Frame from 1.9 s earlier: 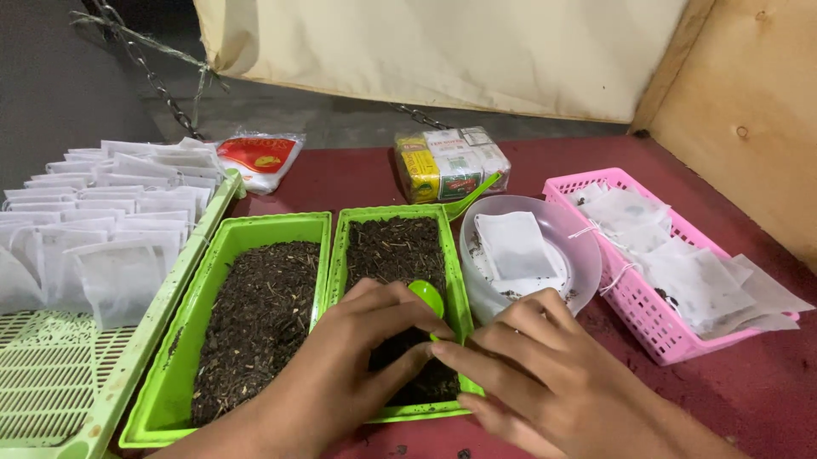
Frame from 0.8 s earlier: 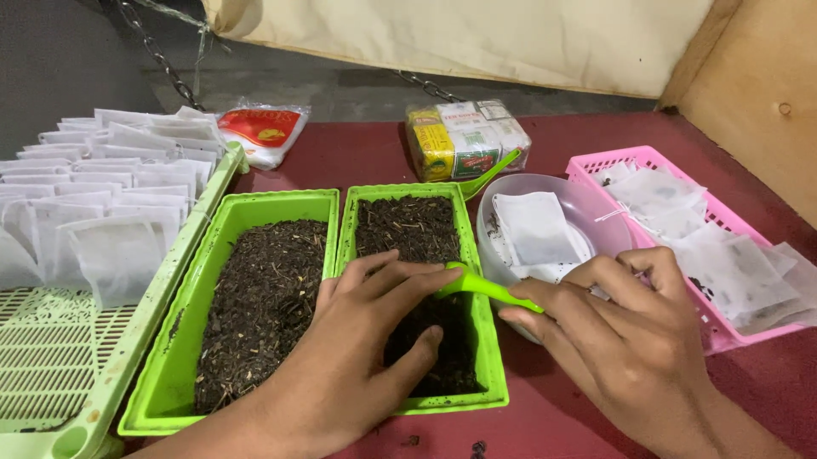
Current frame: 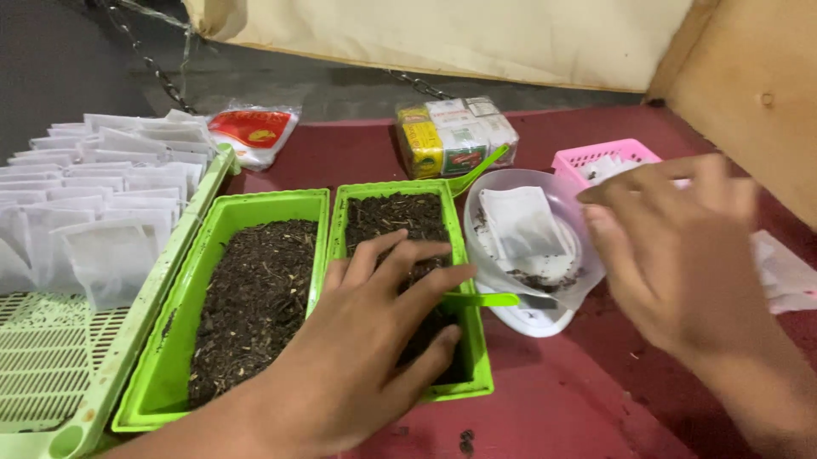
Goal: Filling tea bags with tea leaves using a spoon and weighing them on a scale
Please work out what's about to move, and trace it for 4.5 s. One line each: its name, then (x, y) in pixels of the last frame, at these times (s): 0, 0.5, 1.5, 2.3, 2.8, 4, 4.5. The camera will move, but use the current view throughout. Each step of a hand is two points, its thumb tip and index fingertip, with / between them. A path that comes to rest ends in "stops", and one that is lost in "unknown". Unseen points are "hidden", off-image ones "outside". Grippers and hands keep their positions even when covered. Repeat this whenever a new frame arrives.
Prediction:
white drawstring tea bag: (522, 224) (539, 225) (530, 233) stops
left hand: (458, 335)/(474, 275) (580, 233)/(529, 271) (427, 345)/(440, 337) (427, 342)/(439, 340) (413, 309)/(431, 325) (386, 278)/(403, 311) (389, 281)/(403, 310)
right hand: (592, 219)/(599, 207) (561, 244)/(572, 261) (453, 425)/(485, 404) (478, 405)/(509, 418) (493, 370)/(507, 383) outside (479, 441)/(502, 440)

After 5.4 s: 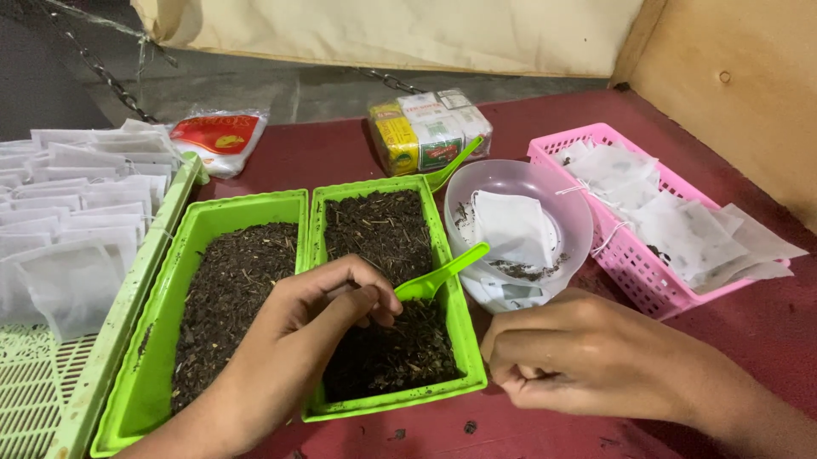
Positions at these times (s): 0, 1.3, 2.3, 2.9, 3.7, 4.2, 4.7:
right hand: (494, 379)/(518, 391) (504, 300)/(518, 313) (500, 298)/(513, 302) (553, 245)/(524, 217) (575, 215)/(546, 197) (551, 233)/(526, 206) (572, 209)/(544, 190)

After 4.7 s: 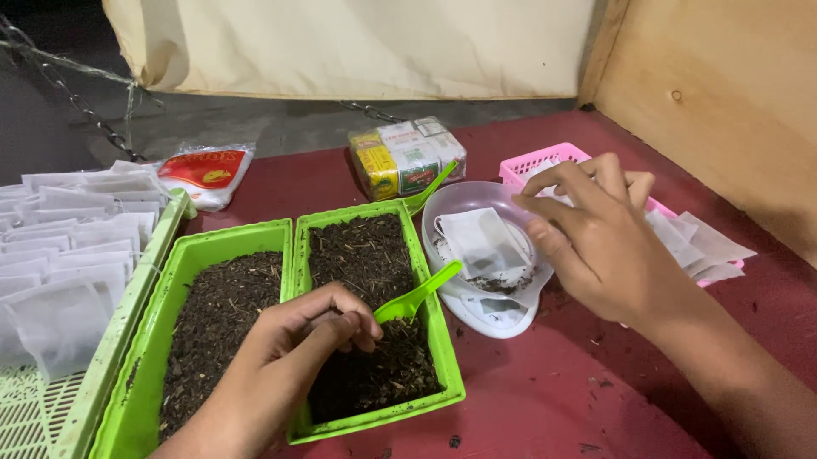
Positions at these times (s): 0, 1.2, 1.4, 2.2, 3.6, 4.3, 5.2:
white drawstring tea bag: (483, 244) (483, 244) (483, 244) (478, 243) outside outside outside
left hand: (356, 315)/(373, 343) (356, 317)/(370, 344) (356, 314)/(374, 343) (355, 313)/(369, 341) outside outside outside
right hand: (531, 223)/(510, 207) (537, 211)/(516, 203) (535, 212)/(515, 204) (498, 256)/(497, 260) (75, 268)/(34, 257) outside (220, 164)/(212, 157)

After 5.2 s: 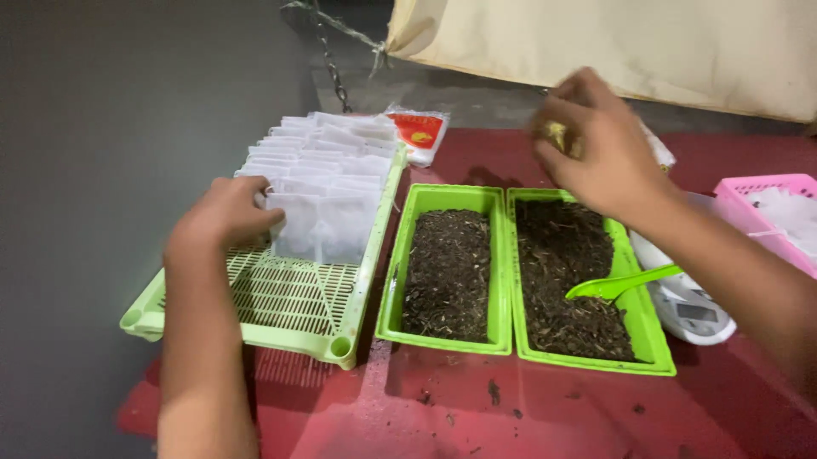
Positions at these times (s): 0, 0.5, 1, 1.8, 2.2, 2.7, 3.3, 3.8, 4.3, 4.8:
white drawstring tea bag: hidden hidden outside outside (641, 200) (642, 255) (620, 260) (636, 259) (655, 269) (644, 271)
left hand: (271, 215)/(267, 217) (413, 133)/(405, 122) outside outside/(794, 187) (642, 202)/(628, 205) (642, 254)/(679, 202) (620, 280)/(617, 217) (633, 295)/(647, 259) (658, 302)/(667, 285) (630, 263)/(636, 237)
right hand: (542, 145)/(535, 138) outside outside outside outside (694, 310)/(653, 282) (661, 332)/(626, 296) (671, 309)/(665, 284) (685, 302)/(680, 291) (799, 325)/(772, 356)

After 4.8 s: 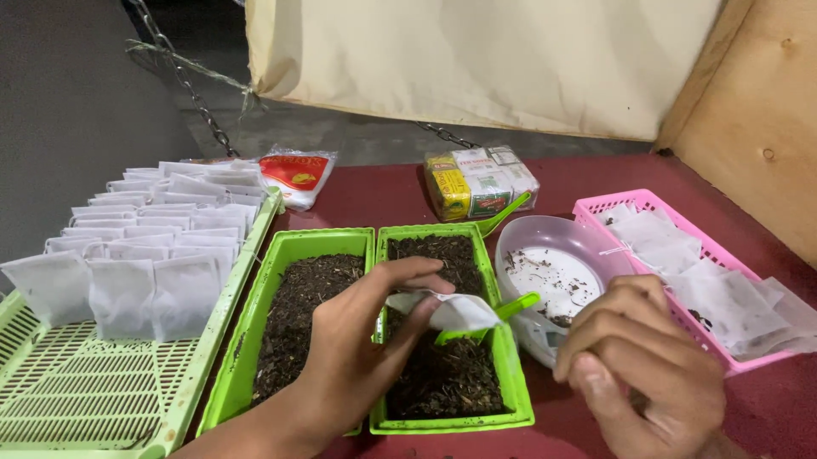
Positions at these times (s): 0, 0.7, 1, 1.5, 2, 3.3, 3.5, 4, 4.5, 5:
green plastic spoon: (495, 316) (495, 316) (495, 316) (495, 316) (495, 316) (484, 320) (489, 328) (493, 334) (492, 334) (499, 315)
white drawstring tea bag: (449, 310) (461, 331) (472, 325) (460, 340) (467, 334) (436, 299) (420, 288) (410, 275) (408, 284) (423, 316)
left hand: (436, 301)/(436, 272) (469, 361)/(482, 282) (476, 381)/(477, 269) (461, 371)/(474, 317) (458, 371)/(483, 303) (440, 327)/(446, 260) (424, 321)/(436, 249) (422, 302)/(427, 248) (395, 317)/(430, 256) (428, 349)/(436, 272)
right hand: (579, 358)/(576, 390) (492, 349)/(486, 344) (500, 350)/(483, 342) (495, 347)/(480, 349) (509, 342)/(481, 353) (531, 321)/(514, 296) (514, 324)/(518, 316) (504, 332)/(509, 328) (510, 337)/(510, 326) (527, 312)/(515, 306)

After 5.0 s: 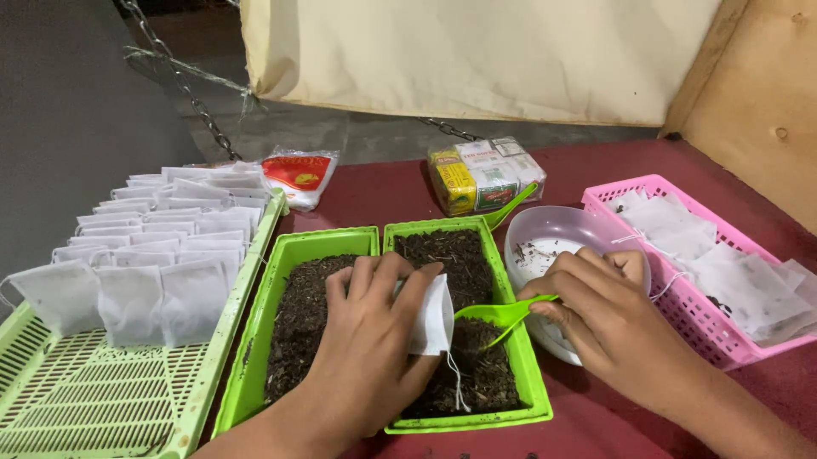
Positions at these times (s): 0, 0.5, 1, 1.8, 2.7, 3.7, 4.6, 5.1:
green plastic spoon: (508, 312) (510, 300) (510, 301) (514, 301) (516, 301) (483, 350) (493, 331) hidden
white drawstring tea bag: (429, 316) (424, 312) (426, 317) (423, 317) (423, 316) (453, 361) (424, 323) (443, 333)
left hand: (436, 349)/(441, 271) (432, 343)/(433, 265) (436, 347)/(431, 280) (433, 345)/(423, 287) (438, 349)/(425, 281) (460, 384)/(474, 331) (412, 290)/(476, 288) (446, 310)/(488, 282)
right hand: (537, 309)/(523, 302) (550, 290)/(537, 287) (550, 293)/(535, 287) (565, 293)/(545, 289) (554, 294)/(533, 293) (526, 383)/(494, 355) (510, 330)/(513, 326) (489, 361)/(493, 354)

